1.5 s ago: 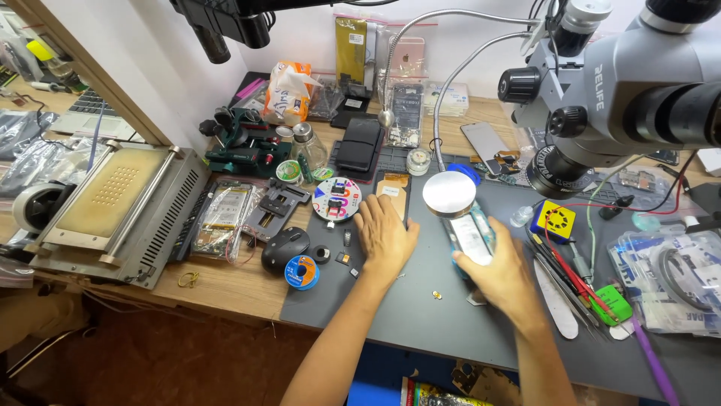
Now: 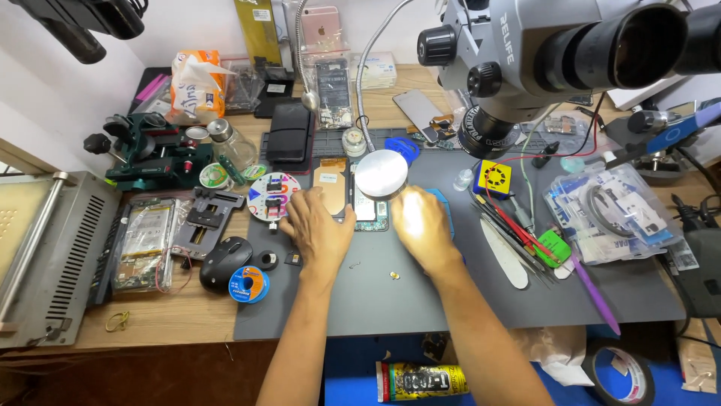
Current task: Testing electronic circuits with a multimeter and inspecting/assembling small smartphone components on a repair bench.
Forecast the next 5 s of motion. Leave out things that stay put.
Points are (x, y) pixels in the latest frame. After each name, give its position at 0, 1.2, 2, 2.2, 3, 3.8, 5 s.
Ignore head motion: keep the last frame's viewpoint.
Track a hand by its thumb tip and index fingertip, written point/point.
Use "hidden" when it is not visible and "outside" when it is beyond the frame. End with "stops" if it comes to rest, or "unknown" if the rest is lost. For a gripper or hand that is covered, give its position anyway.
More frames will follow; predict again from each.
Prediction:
light blue octagonal repair pad: (443, 209) (443, 209) (443, 209) (443, 209) (414, 267) stops
small blue RF4 bottle: (440, 266) (440, 266) (504, 238) (508, 226) stops
tiny gold phone component: (394, 275) (394, 275) hidden hidden (404, 274) (415, 264) (412, 268)
left hand: (347, 210)/(320, 192) (382, 267)/(388, 261) (395, 276)/(393, 276) (383, 268)/(386, 266) (398, 278)/(403, 268) (408, 282)/(398, 251) (426, 300)/(406, 265)
right hand: (401, 197)/(399, 201) (461, 217)/(469, 218) (502, 246)/(510, 233) (441, 236)/(467, 205) (418, 283)/(414, 267) (426, 265)/(424, 262) (433, 268)/(426, 264)

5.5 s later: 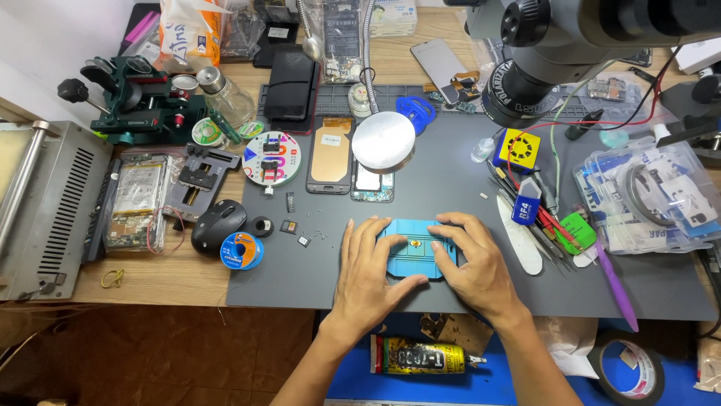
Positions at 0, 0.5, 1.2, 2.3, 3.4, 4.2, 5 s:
small black spool of fine wire: (261, 226) (261, 226) (261, 226) (390, 249) (395, 256) (400, 254) (393, 256)
left hand: (425, 278)/(404, 240) (422, 280)/(395, 246) (424, 279)/(394, 248) (395, 268)/(383, 235) (405, 273)/(391, 250) (396, 272)/(395, 249) (391, 270)/(395, 254)
right hand: (436, 244)/(430, 232) (433, 248)/(431, 228) (431, 247)/(430, 229) (415, 259)/(409, 243) (428, 265)/(426, 261) (411, 267)/(402, 248) (419, 263)/(411, 269)

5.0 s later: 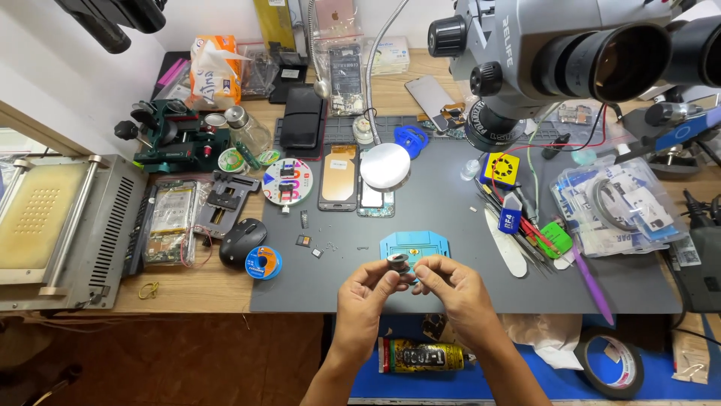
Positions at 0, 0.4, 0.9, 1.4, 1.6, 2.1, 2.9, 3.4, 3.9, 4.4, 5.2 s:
small black spool of fine wire: (398, 264) (404, 262) (410, 273) (405, 271) (405, 267) (403, 265) (408, 266) stops
left hand: (396, 275)/(399, 261) (398, 273)/(408, 259) (411, 288)/(409, 275) (397, 273)/(411, 268) (396, 270)/(411, 263) (402, 280)/(399, 246) (404, 278)/(404, 255) (398, 273)/(402, 263) (393, 269)/(403, 258) (398, 268)/(404, 266) (405, 273)/(403, 271)
right hand: (420, 268)/(413, 275) (426, 274)/(416, 265) (421, 279)/(421, 281) (445, 265)/(435, 283) (415, 285)/(419, 261) (413, 285)/(414, 253) (414, 284)/(413, 256) (419, 280)/(417, 269) (422, 278)/(419, 270) (422, 280)/(426, 258) (418, 287)/(418, 269)

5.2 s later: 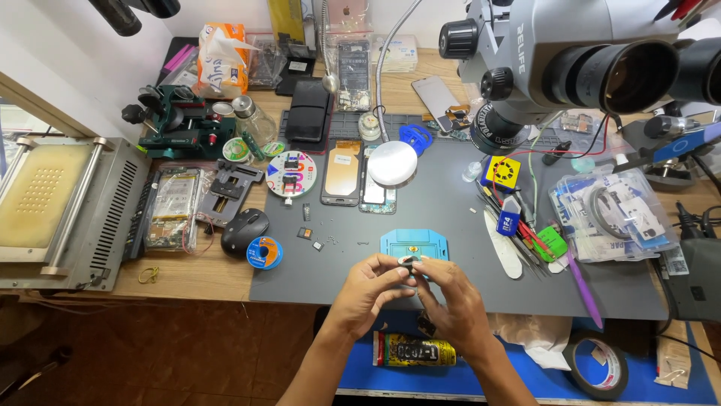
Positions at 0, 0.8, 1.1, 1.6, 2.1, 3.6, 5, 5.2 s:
small black spool of fine wire: (408, 266) (414, 262) (424, 256) (428, 245) (400, 265) (380, 287) (378, 279) (379, 277)
left hand: (404, 270)/(401, 267) (400, 259)/(406, 265) (400, 260)/(406, 266) (408, 269)/(411, 275) (406, 276)/(402, 247) (400, 276)/(402, 275) (397, 265)/(398, 263) (397, 262)/(397, 260)
right hand: (416, 284)/(417, 266) (426, 275)/(430, 252) (428, 267)/(428, 243) (434, 254)/(433, 240) (412, 274)/(407, 256) (431, 268)/(432, 271) (426, 253)/(426, 248) (420, 252)/(420, 251)

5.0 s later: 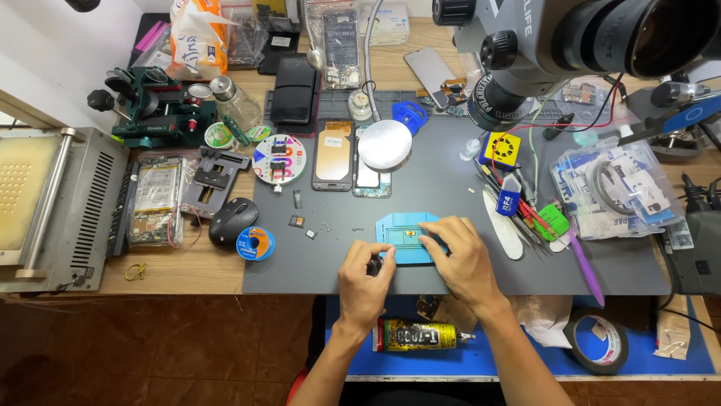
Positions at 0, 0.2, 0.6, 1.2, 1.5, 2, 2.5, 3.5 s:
small black spool of fine wire: (373, 266) (374, 264) (372, 263) (379, 256) (379, 254) (380, 253) (382, 254) (371, 259)
left hand: (392, 251)/(393, 249) (392, 248)/(392, 246) (391, 247)/(392, 244) (406, 243)/(406, 246) (407, 244)/(406, 246) (409, 244)/(407, 246) (409, 245)/(408, 247) (397, 249)/(400, 254)
right hand: (422, 237)/(421, 233) (415, 237)/(416, 235) (418, 237)/(421, 238) (425, 241)/(441, 233) (423, 242)/(439, 234) (420, 243)/(435, 236) (422, 244)/(436, 236) (419, 240)/(410, 237)

